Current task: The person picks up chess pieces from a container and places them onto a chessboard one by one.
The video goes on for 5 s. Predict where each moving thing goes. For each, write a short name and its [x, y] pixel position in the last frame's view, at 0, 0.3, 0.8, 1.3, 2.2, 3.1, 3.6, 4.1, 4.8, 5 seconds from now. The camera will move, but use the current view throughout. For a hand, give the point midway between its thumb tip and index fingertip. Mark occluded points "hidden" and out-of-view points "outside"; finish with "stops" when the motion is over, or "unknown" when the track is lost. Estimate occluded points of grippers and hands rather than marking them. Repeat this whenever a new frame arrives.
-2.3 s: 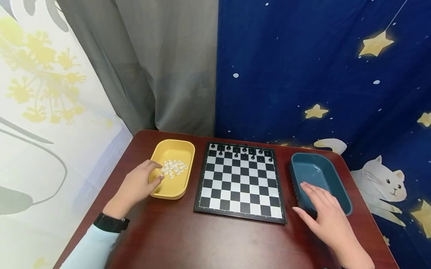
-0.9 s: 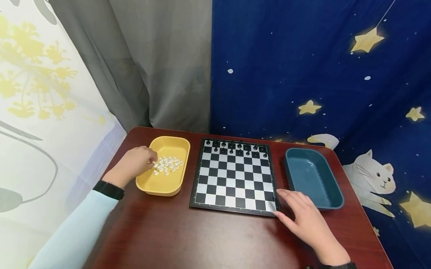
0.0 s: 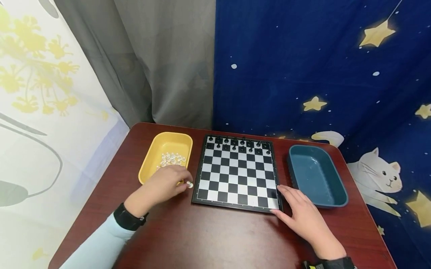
white chess rook: [190, 185] [201, 191] stops
white chess knight: hidden hidden hidden hidden hidden hidden hidden [162, 163] [199, 178] [208, 186]
left hand: [193, 184] [205, 191] [208, 192] [208, 192] [172, 156] [166, 155] [165, 161] [166, 163] [203, 177] [213, 186]

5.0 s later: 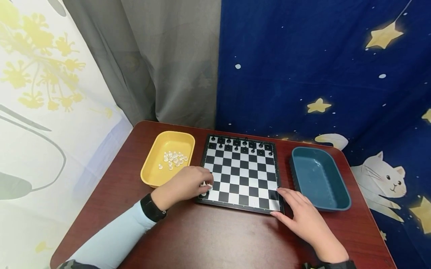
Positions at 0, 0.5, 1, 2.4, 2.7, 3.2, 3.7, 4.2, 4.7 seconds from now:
white chess knight: [209, 186] [213, 192] stops
white chess bishop: hidden hidden hidden hidden hidden [164, 156] [174, 155] [216, 185] [223, 195]
left hand: [214, 186] [218, 192] [218, 193] [168, 155] [168, 157] [168, 157] [177, 156] [220, 183] [228, 193]

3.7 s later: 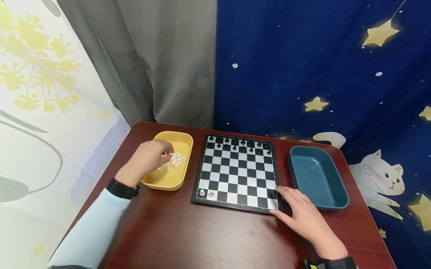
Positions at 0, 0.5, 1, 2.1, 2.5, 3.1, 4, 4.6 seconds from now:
white chess bishop: [172, 155] [214, 185] [222, 195] stops
white chess queen: hidden hidden hidden hidden hidden hidden [166, 153] [196, 158]
left hand: [175, 156] [218, 183] [226, 193] [226, 193] [195, 159] [173, 155] [170, 153] [201, 157]

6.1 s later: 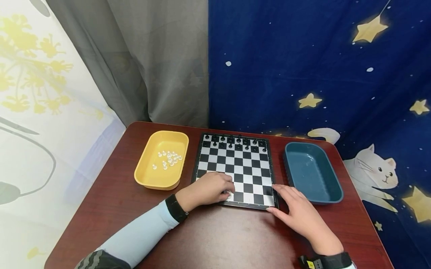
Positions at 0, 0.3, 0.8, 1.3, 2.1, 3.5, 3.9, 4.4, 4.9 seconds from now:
white chess king: hidden hidden hidden hidden [164, 159] [236, 189] [239, 195] stops
left hand: [235, 193] [235, 194] [217, 173] [170, 147] [171, 157] [242, 186] [244, 193] stops

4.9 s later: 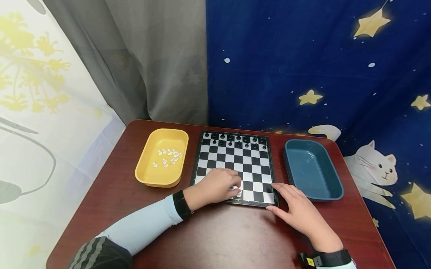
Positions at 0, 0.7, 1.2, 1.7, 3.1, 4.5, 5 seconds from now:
white chess bishop: hidden hidden hidden hidden [216, 160] [250, 195] [249, 196]
left hand: [242, 189] [205, 155] [172, 146] [172, 151] [219, 161] [255, 194] [236, 168]

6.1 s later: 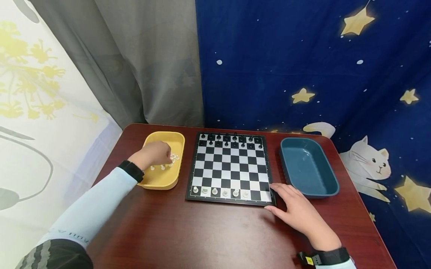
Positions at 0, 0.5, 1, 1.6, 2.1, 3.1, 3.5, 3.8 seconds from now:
white chess knight: hidden [168, 162] [189, 157] [248, 180] [256, 194] stops
left hand: [172, 162] [170, 163] [190, 158] [250, 179] [261, 192] [260, 191] [225, 158] [188, 150]

